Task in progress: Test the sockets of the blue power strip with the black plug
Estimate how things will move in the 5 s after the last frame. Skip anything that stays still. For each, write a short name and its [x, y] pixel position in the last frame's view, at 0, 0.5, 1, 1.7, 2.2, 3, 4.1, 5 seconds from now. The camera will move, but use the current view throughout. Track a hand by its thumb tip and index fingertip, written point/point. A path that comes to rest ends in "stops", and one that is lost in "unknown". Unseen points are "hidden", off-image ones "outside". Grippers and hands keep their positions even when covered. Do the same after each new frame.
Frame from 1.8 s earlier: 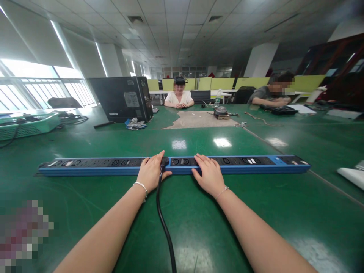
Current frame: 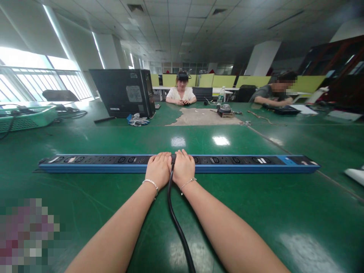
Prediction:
black plug with power cord: [173, 159] [183, 149] [215, 156] [209, 156] [208, 158] [207, 159] [206, 157] [224, 150]
left hand: [170, 161]/[172, 155] [173, 165]/[172, 155] [179, 170]/[172, 154] stops
right hand: [170, 157]/[174, 154] [178, 146]/[174, 148] [213, 153]/[209, 154] [204, 154]/[203, 153] [204, 158]/[204, 155] [203, 158]/[203, 153] [203, 158]/[203, 153] [224, 149]/[221, 146]

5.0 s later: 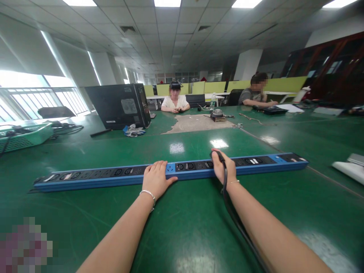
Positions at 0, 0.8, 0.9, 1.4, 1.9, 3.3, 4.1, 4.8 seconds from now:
black plug with power cord: [217, 155] [244, 160] [243, 161] [243, 161] [242, 162] [273, 159] [271, 157] hidden
right hand: [216, 153]/[214, 151] [239, 160]/[237, 155] [239, 160]/[237, 155] [239, 160]/[238, 155] [238, 160]/[236, 156] [268, 159]/[266, 155] [267, 158]/[266, 155] unknown

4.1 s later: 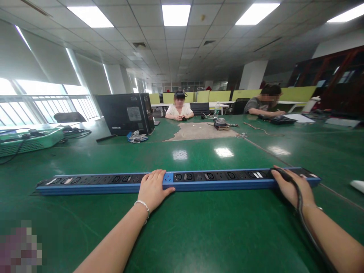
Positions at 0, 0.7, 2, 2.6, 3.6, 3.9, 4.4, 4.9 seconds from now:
black plug with power cord: [279, 171] hidden [299, 169] [292, 171] stops

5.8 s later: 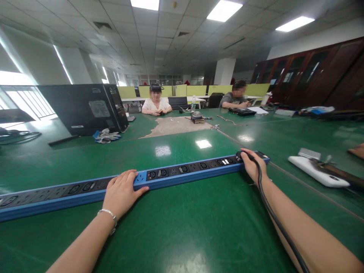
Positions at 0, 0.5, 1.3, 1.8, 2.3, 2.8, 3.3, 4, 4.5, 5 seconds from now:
black plug with power cord: [242, 155] [240, 157] [240, 157] [229, 158] [216, 158] [215, 161] [215, 161] [224, 155] [179, 165] [175, 170]

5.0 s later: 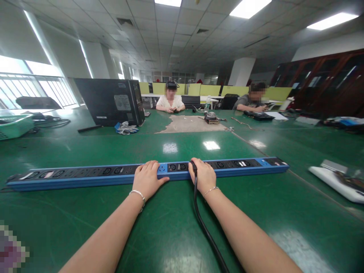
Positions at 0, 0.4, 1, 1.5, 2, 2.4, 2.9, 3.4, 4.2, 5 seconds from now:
black plug with power cord: [193, 165] [192, 165] [193, 167] [193, 167] [193, 167] [193, 166] [189, 149] [160, 163] [160, 166] [161, 168]
left hand: [167, 177]/[160, 166] [167, 177]/[162, 164] [191, 168]/[197, 160] [193, 167]/[196, 162] [193, 168]/[195, 161] [193, 167]/[196, 161] [189, 152]/[188, 144] [162, 164]/[163, 157] [164, 168]/[164, 162] [166, 170]/[165, 163]
right hand: [191, 164]/[190, 161] [194, 177]/[194, 160] [196, 176]/[193, 162] [198, 176]/[195, 162] [198, 176]/[195, 162] [198, 176]/[194, 162] [197, 176]/[194, 162] [199, 176]/[195, 161] [199, 176]/[195, 161] [195, 180]/[186, 166]

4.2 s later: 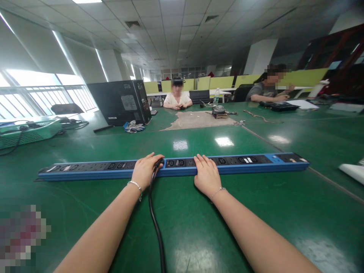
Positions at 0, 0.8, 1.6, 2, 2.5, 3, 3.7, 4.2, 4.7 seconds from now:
black plug with power cord: [159, 162] [160, 164] [160, 163] [133, 151] [127, 162] [129, 164] [129, 164] [128, 164] [120, 158]
left hand: [162, 164]/[164, 158] [164, 166]/[164, 159] [163, 165]/[165, 159] [137, 154]/[137, 148] [130, 164]/[132, 158] [133, 168]/[134, 159] [133, 168]/[135, 159] [132, 167]/[134, 160] [126, 161]/[126, 155]
right hand: [199, 173]/[195, 158] [195, 176]/[185, 162] stops

